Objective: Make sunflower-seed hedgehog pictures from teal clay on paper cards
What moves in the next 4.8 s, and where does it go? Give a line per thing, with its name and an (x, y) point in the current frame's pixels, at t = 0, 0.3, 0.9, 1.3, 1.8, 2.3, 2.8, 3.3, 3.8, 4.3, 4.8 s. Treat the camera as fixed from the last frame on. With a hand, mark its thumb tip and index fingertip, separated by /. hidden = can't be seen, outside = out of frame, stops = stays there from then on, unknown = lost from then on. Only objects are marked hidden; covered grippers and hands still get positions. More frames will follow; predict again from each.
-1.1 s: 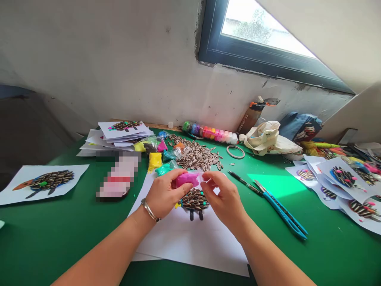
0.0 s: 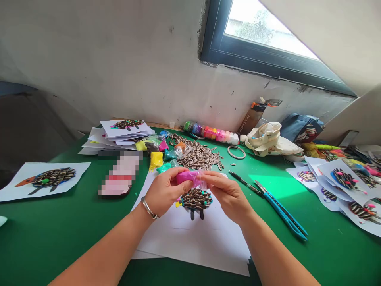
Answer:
right hand: (208, 184)/(198, 179) (202, 187)/(197, 184) (199, 187)/(193, 182) (201, 190)/(198, 190) (200, 186)/(195, 185) (202, 185)/(198, 183) (207, 176)/(205, 179) (206, 178)/(204, 176) (202, 184)/(204, 186) (202, 181)/(202, 188) (200, 184)/(203, 191)

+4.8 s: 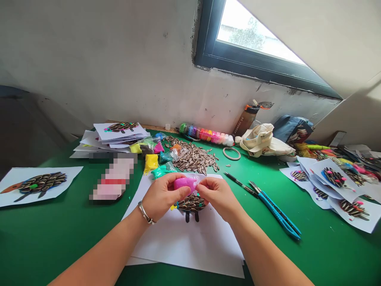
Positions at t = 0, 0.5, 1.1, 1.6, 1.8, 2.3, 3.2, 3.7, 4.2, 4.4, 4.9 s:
bag of pink clay: (185, 184) (185, 185) (163, 162) (158, 163) (160, 163) (156, 165) stops
left hand: (194, 188)/(190, 180) (194, 186)/(190, 179) (165, 163)/(157, 155) (158, 165)/(151, 156) (158, 167)/(153, 157) (186, 175)/(182, 170) (197, 186)/(195, 194) (197, 187)/(195, 197) stops
right hand: (194, 186)/(198, 193) (193, 185)/(199, 191) (203, 176)/(200, 174) (210, 169)/(209, 174) (209, 170)/(206, 172) (204, 178)/(198, 172) (193, 191)/(186, 190) (195, 191)/(188, 193) (193, 192)/(190, 195) stops

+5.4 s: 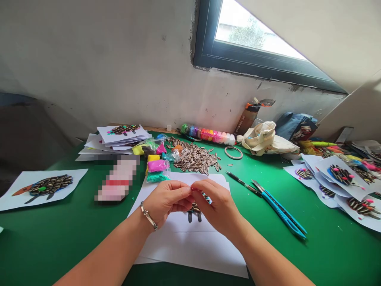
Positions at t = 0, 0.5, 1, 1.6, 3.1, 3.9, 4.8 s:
small bit of pink clay: hidden (191, 189) (192, 190) (193, 190) (202, 183) (201, 183) (200, 179)
left hand: (196, 187)/(193, 196) (196, 188)/(193, 197) (197, 190)/(193, 199) (198, 190)/(193, 195) (193, 185)/(186, 188) stops
right hand: (196, 192)/(191, 196) (195, 193)/(190, 193) (195, 195)/(192, 196) (196, 192)/(192, 192) (202, 182)/(201, 183) (203, 182)/(201, 188) (204, 183)/(198, 183)

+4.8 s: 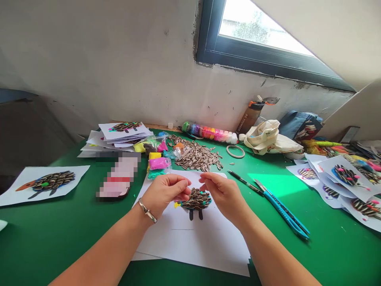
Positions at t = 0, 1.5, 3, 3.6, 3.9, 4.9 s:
small bit of pink clay: (201, 177) (196, 184) (196, 182) (195, 188) (196, 189) hidden
left hand: (195, 182)/(190, 187) (192, 180)/(187, 187) (186, 176)/(184, 179) (186, 175)/(184, 179) (186, 176)/(184, 179) (194, 178)/(187, 196)
right hand: (206, 181)/(200, 181) (196, 184)/(199, 199) (200, 182)/(196, 186) (201, 187)/(196, 193) (200, 187)/(198, 195) (194, 190)/(189, 189)

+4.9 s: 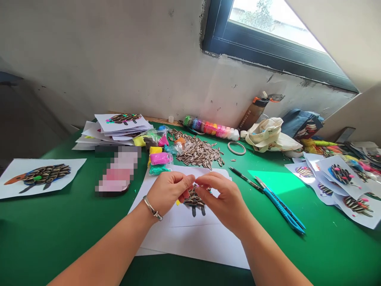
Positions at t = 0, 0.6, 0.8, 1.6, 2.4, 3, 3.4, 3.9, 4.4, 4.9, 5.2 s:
paper card with seed hedgehog: (195, 201) (195, 201) (195, 201) (195, 201) (195, 201) (195, 201) (195, 201) (195, 201) (199, 198) (201, 194) (203, 192)
small bit of pink clay: hidden hidden hidden (198, 187) (198, 187) (198, 187) (198, 187) (198, 187) (198, 187) (201, 183) (202, 179)
left hand: (200, 175)/(192, 193) (204, 176)/(203, 196) (203, 176)/(205, 198) (192, 167)/(192, 178) (194, 169)/(191, 178) (196, 172)/(191, 179) (195, 172)/(191, 178) (193, 173)/(189, 178) (193, 176)/(187, 180) (184, 167)/(179, 170) (182, 164)/(177, 165)
right hand: (199, 187)/(193, 186) (201, 183)/(194, 184) (199, 185)/(190, 187) (203, 186)/(199, 190) (205, 191)/(195, 193) (208, 193)/(196, 200) (210, 193)/(196, 198) (215, 183)/(206, 185) (215, 186)/(210, 188) (215, 180)/(213, 183) (213, 176)/(213, 176)

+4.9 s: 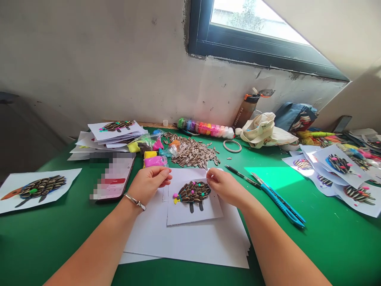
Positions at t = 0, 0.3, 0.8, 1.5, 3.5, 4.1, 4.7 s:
paper card with seed hedgehog: (193, 195) (194, 193) (195, 183) (183, 176) hidden (110, 123) (110, 123)
small bit of pink clay: (196, 184) (196, 180) (199, 170) (187, 161) hidden hidden hidden
left hand: (176, 169)/(172, 172) (173, 167)/(170, 168) (180, 168)/(180, 178) (164, 163)/(169, 168) unknown
right hand: (210, 180)/(208, 183) (207, 176)/(208, 177) (209, 167)/(210, 170) (208, 163)/(205, 165) (196, 171)/(191, 174) (195, 177)/(191, 180) (203, 178)/(198, 168)

